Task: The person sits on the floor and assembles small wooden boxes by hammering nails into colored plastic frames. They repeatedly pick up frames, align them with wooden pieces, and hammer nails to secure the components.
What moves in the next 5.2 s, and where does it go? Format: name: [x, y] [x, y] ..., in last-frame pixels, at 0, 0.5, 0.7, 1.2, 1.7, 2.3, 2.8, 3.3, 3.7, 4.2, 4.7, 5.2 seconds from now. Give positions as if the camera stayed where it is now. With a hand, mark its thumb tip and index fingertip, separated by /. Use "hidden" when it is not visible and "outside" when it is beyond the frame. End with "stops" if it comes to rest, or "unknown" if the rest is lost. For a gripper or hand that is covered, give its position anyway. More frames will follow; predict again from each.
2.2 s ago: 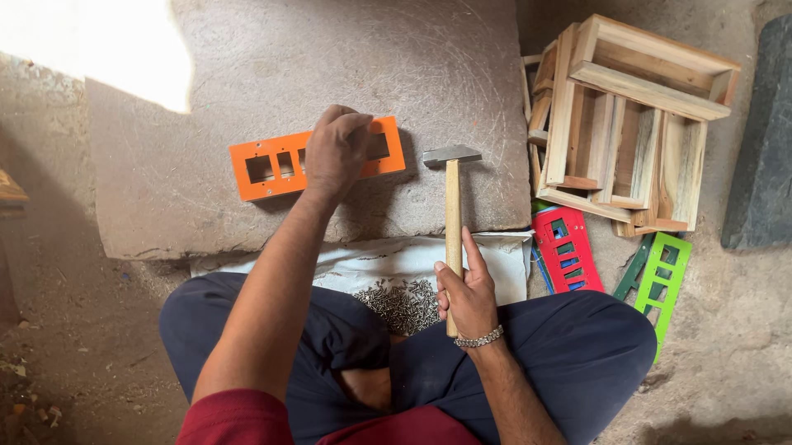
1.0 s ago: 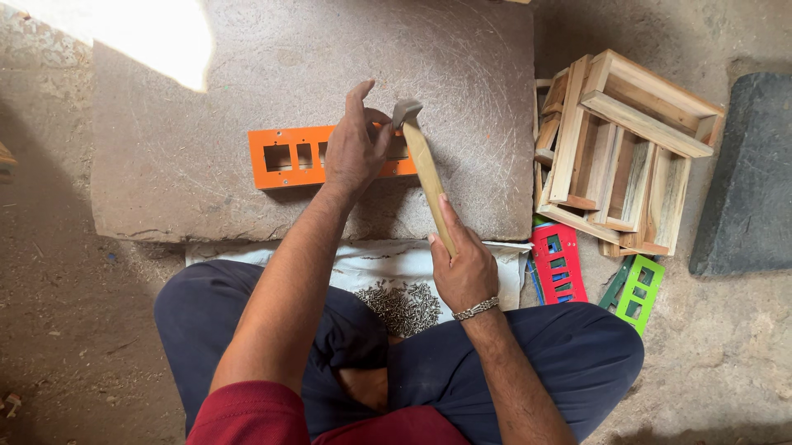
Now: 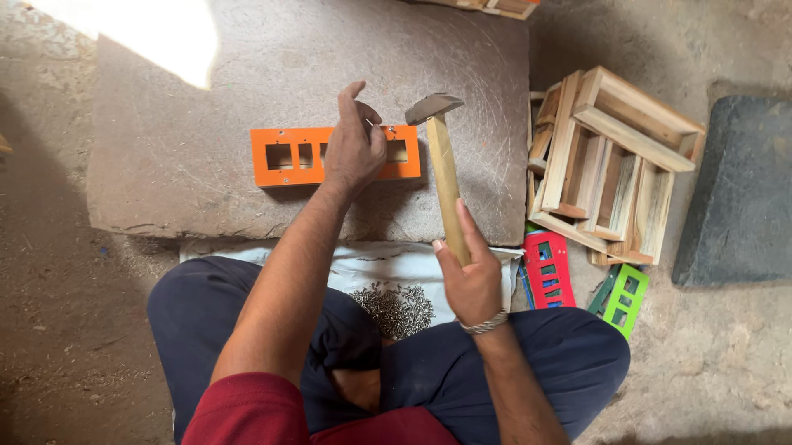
hammer with wooden handle: [444, 173] [423, 173] [427, 131] [489, 116] [442, 155] [442, 197] [467, 253] [472, 255] [465, 252] [456, 254] [452, 242] [428, 232]
left hand: [370, 129]/[359, 83] [363, 129]/[354, 88] [362, 130]/[354, 92] [363, 129]/[356, 93] [365, 130]/[358, 96] [371, 129]/[362, 94] [408, 314]/[420, 295] [405, 336]/[402, 328] [402, 331]/[403, 322] [350, 226]/[343, 220] [263, 134]/[268, 124] [273, 133]/[271, 131]
right hand: [437, 238]/[462, 194] [431, 232]/[440, 199] [431, 226]/[452, 187] [449, 220]/[480, 186] [424, 226]/[447, 187] [434, 261]/[464, 218] [452, 286]/[464, 255] [456, 288]/[466, 256] [448, 286]/[458, 257] [443, 283]/[449, 255] [446, 272]/[448, 246] [405, 282]/[438, 240]

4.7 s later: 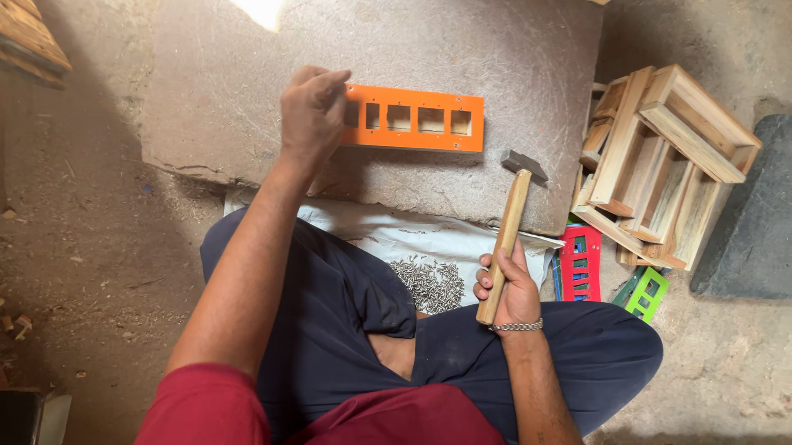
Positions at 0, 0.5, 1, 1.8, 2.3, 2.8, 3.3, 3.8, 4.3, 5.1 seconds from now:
hammer with wooden handle: [511, 222] [494, 209] [401, 147] [391, 123] [412, 125] [378, 129] [375, 123] [424, 142] [531, 232] [533, 230]
wooden box with orange plastic frame: [398, 119] [400, 118] [396, 117] [394, 119] [398, 117] [385, 116] [396, 118] [396, 120] [418, 132] [443, 126]
left hand: [343, 86]/[349, 76] [351, 86]/[350, 84] [346, 86]/[343, 71] [341, 83]/[315, 49] [330, 88]/[309, 50] [310, 85]/[300, 62] [311, 85]/[300, 60] [325, 79]/[309, 53] [387, 170]/[396, 107] [427, 156]/[425, 116]
right hand: [503, 252]/[504, 227] [466, 256]/[502, 219] [402, 211]/[421, 164] [398, 191]/[409, 142] [417, 192]/[437, 141] [414, 197]/[423, 159] [393, 196]/[394, 149] [427, 218]/[447, 171] [509, 262]/[541, 227] [513, 264]/[538, 229]

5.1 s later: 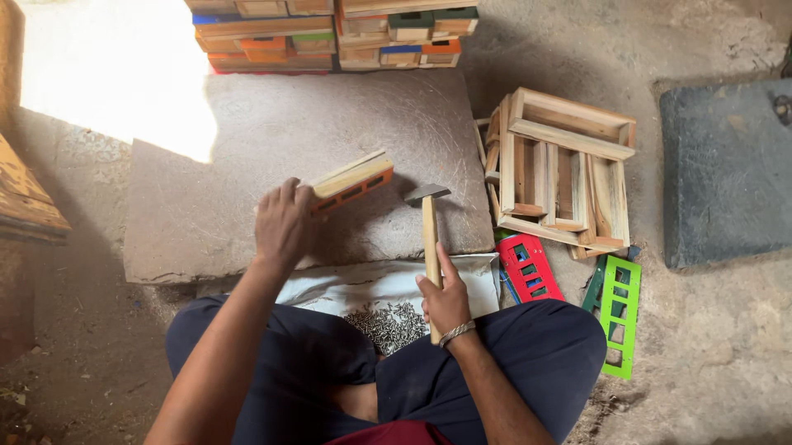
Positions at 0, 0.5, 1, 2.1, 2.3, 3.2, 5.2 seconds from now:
hammer with wooden handle: [431, 247] [441, 191] [409, 211] [430, 229] [428, 230] [367, 207] [445, 166]
wooden box with orange plastic frame: [334, 189] [327, 189] [321, 181] [342, 224] [341, 217] [330, 210] hidden
left hand: [319, 214]/[301, 186] [313, 209]/[295, 194] [310, 205]/[292, 194] [352, 251]/[354, 203] [341, 225]/[339, 209] [318, 218]/[310, 213] unknown
right hand: [420, 280]/[439, 245] [394, 253]/[398, 238] [392, 265]/[417, 227] [413, 252]/[437, 225] [413, 254]/[435, 229] [388, 271]/[385, 229] [446, 211]/[466, 176]

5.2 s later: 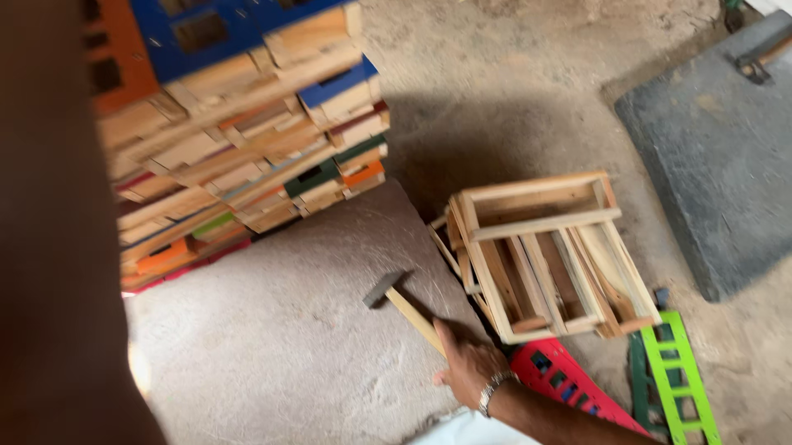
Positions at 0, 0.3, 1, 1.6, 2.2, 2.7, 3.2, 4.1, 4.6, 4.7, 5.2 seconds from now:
hammer with wooden handle: [415, 316] [410, 317] [408, 314] [437, 398] outside [372, 432] [424, 410] outside outside [444, 431] [454, 389]
open wooden box: [540, 205] [540, 205] [515, 239] outside outside outside outside outside outside outside outside
right hand: [437, 379]/[443, 318] [438, 380]/[442, 321] [445, 393]/[450, 337] outside/[441, 415] outside outside outside outside outside outside [506, 436]/[518, 405]

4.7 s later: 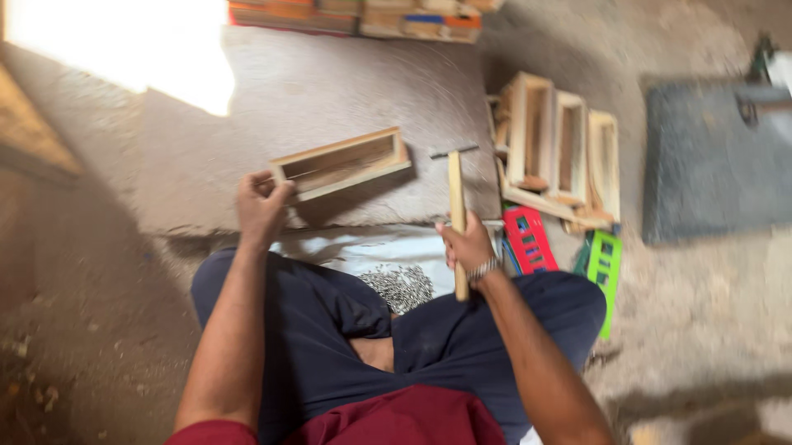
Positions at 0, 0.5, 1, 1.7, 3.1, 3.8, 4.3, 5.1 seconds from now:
open wooden box: [339, 164] [339, 160] [333, 166] [332, 166] [337, 192] [337, 192] [346, 171] [344, 170]
red plastic frame: [528, 241] [528, 241] [521, 232] [525, 238] [347, 163] [339, 164] [347, 142] [348, 141]
left hand: [294, 174]/[275, 165] [335, 195]/[333, 174] [319, 190]/[324, 190] [309, 192]/[320, 191] [287, 165]/[280, 159] [304, 197]/[274, 134] [303, 167]/[291, 118] [310, 156]/[294, 145]
right hand: [436, 225]/[445, 220] [495, 232]/[509, 222] [503, 263]/[550, 212] [513, 271]/[550, 223] [366, 165]/[408, 123] [402, 193]/[384, 131] [406, 164]/[386, 103] [391, 170]/[426, 113]

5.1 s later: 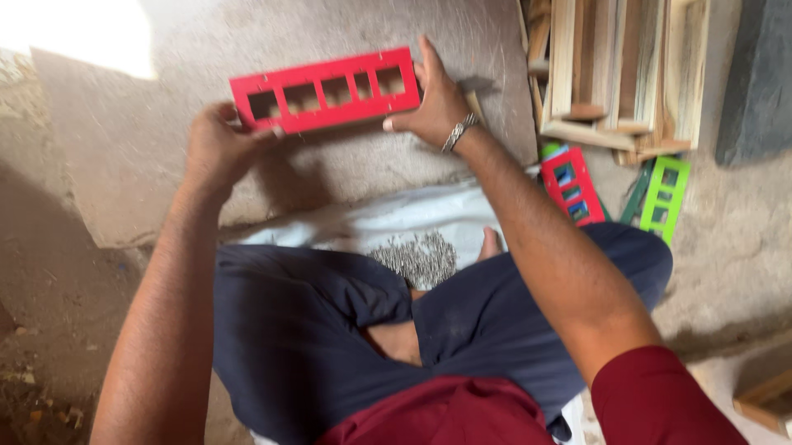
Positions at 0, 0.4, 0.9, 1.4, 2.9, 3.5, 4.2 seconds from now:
hammer with wooden handle: [475, 109] [485, 147] [478, 162] [482, 159] [477, 152] [442, 98] [427, 88]
open wooden box: [329, 125] [307, 113] stops
left hand: [275, 128]/[251, 113] [394, 267]/[397, 250] [424, 271]/[420, 267] [403, 222]/[407, 217] [391, 50]/[389, 49] [380, 49]/[362, 23] [376, 47]/[347, 25]
right hand: [389, 127]/[430, 33] [467, 219]/[505, 156] [474, 216]/[493, 178] [475, 208]/[486, 174] [484, 166]/[471, 152] [453, 158]/[467, 105] [443, 153]/[449, 98]

